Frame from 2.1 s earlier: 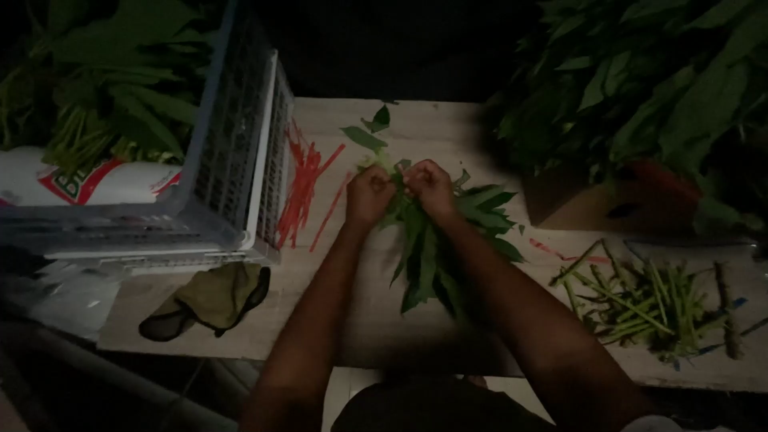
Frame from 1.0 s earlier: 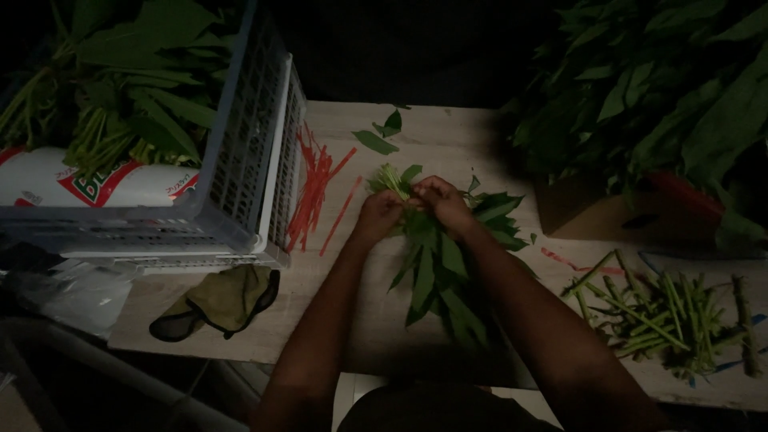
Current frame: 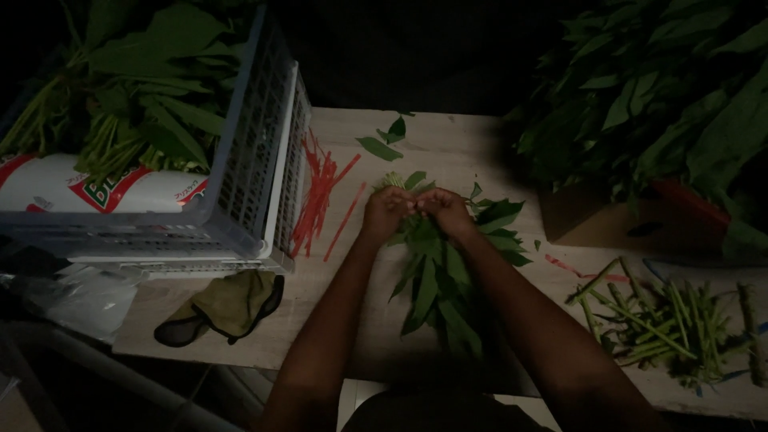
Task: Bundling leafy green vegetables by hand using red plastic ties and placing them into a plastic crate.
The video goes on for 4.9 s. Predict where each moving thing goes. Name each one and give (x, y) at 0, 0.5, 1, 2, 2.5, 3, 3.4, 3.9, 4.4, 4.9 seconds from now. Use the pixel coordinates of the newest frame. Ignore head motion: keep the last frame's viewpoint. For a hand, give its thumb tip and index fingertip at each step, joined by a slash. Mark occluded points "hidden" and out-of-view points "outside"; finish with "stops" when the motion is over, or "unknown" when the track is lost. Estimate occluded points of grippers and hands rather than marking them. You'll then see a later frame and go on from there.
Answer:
left hand: (412, 200)/(412, 197) (410, 202)/(409, 196) (409, 206)/(413, 209) (412, 209)/(416, 209) (414, 211)/(417, 213) (416, 215)/(413, 216) stops
right hand: (417, 201)/(418, 199) (414, 203)/(414, 201) (419, 201)/(414, 204) (423, 203)/(417, 208) (422, 205)/(418, 209) (422, 208)/(419, 211) (419, 216)/(420, 223) (417, 213)/(417, 209) (420, 210)/(417, 212) (422, 211)/(418, 199)

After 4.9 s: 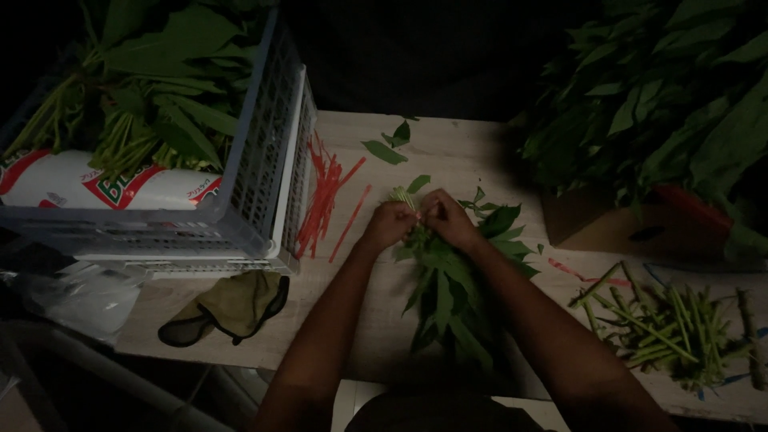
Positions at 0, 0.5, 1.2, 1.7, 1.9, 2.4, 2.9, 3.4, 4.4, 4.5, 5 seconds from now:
small bundle of leafy greens: (450, 262) (450, 262) (452, 263) (454, 264) (454, 264) (455, 266) (456, 266) (460, 265) (458, 266) (461, 266) (373, 157)
left hand: (416, 217)/(415, 221) (420, 216)/(415, 221) (413, 219)/(414, 223) (419, 222)/(422, 222) (421, 220)/(422, 220) (414, 222)/(416, 224) (416, 222)/(418, 220) (417, 233)/(413, 236) (406, 228)/(418, 208) (404, 231)/(413, 208) (353, 212)/(340, 213)
right hand: (425, 214)/(421, 203) (425, 212)/(418, 212) (425, 221)/(421, 216) (430, 213)/(424, 217) (429, 214)/(424, 217) (430, 222)/(425, 220) (426, 220)/(423, 218) (437, 213)/(441, 214) (424, 216)/(423, 217) (424, 215)/(422, 216) (376, 231)/(372, 217)

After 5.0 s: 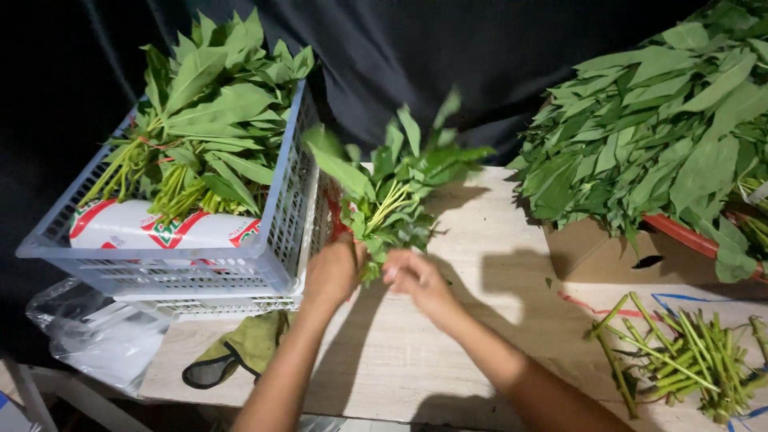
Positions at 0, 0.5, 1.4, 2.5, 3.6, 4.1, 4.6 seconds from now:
small bundle of leafy greens: (386, 202) (402, 174) (374, 116) (187, 111) (195, 133) stops
left hand: (368, 252)/(356, 253) (400, 260)/(392, 259) (382, 193)/(364, 187) (193, 154)/(193, 160) (321, 187)/(305, 159) (370, 278)/(363, 273) (402, 243)/(392, 222)
right hand: (391, 267)/(386, 255) (416, 202)/(425, 207) (373, 148)/(382, 142) (199, 148)/(204, 121) (392, 225)/(383, 221) (428, 281)/(423, 270) (442, 213)/(441, 199)

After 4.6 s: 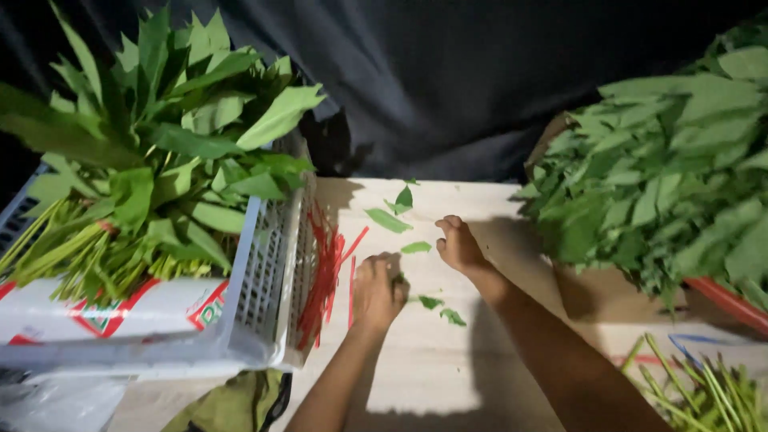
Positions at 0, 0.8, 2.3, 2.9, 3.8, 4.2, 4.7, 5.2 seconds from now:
red plastic tie: (352, 292) (352, 292) (352, 292) (352, 292) (352, 292) (352, 292) (401, 300) (416, 307)
green leaf scraps: (391, 216) (388, 215) (468, 339) (572, 368) (722, 413) stops
left hand: (398, 284)/(387, 259) (427, 296)/(400, 239) (455, 358)/(452, 342) (549, 357)/(553, 350) (620, 364)/(625, 360) (416, 330)/(399, 317) (377, 319)/(380, 317) (380, 323)/(382, 322)
right hand: (441, 240)/(439, 224) (397, 214)/(391, 214) (464, 357)/(456, 342) (555, 354)/(556, 339) (696, 372)/(687, 344) (538, 350)/(541, 355) (432, 338)/(427, 333) (432, 291)/(433, 295)

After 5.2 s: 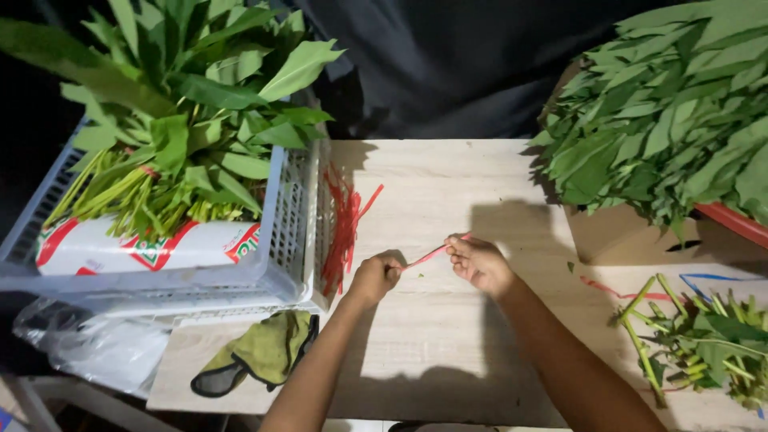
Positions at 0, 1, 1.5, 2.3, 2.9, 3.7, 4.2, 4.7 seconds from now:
large bundle of leafy greens with white tie: (696, 78) (696, 78) (731, 74) (735, 55) outside outside (466, 115) (447, 219)
red plastic tie: (432, 253) (465, 282) (512, 286) (512, 286) (512, 286) (530, 287) (485, 324) outside
left hand: (398, 271)/(400, 271) (497, 261)/(502, 238) outside outside outside (469, 256)/(472, 234) (419, 316)/(420, 308) (485, 285)/(474, 274)
right hand: (447, 239)/(448, 243) (553, 254)/(556, 254) outside outside outside outside (577, 176)/(566, 178) (512, 276)/(510, 271)

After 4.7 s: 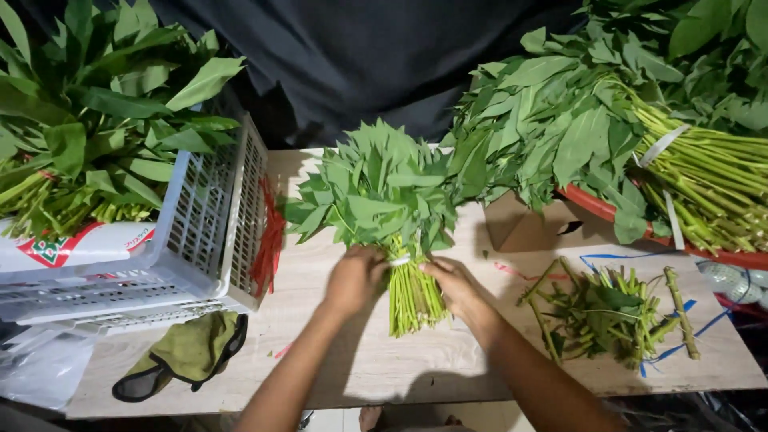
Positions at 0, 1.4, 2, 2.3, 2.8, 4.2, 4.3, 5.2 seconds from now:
left hand: (389, 270)/(382, 261) (416, 260)/(422, 256) (413, 258)/(416, 255) (423, 269)/(421, 267) (422, 273)/(419, 272) (423, 269)/(419, 267) (426, 268)/(419, 267) (413, 275)/(410, 273)

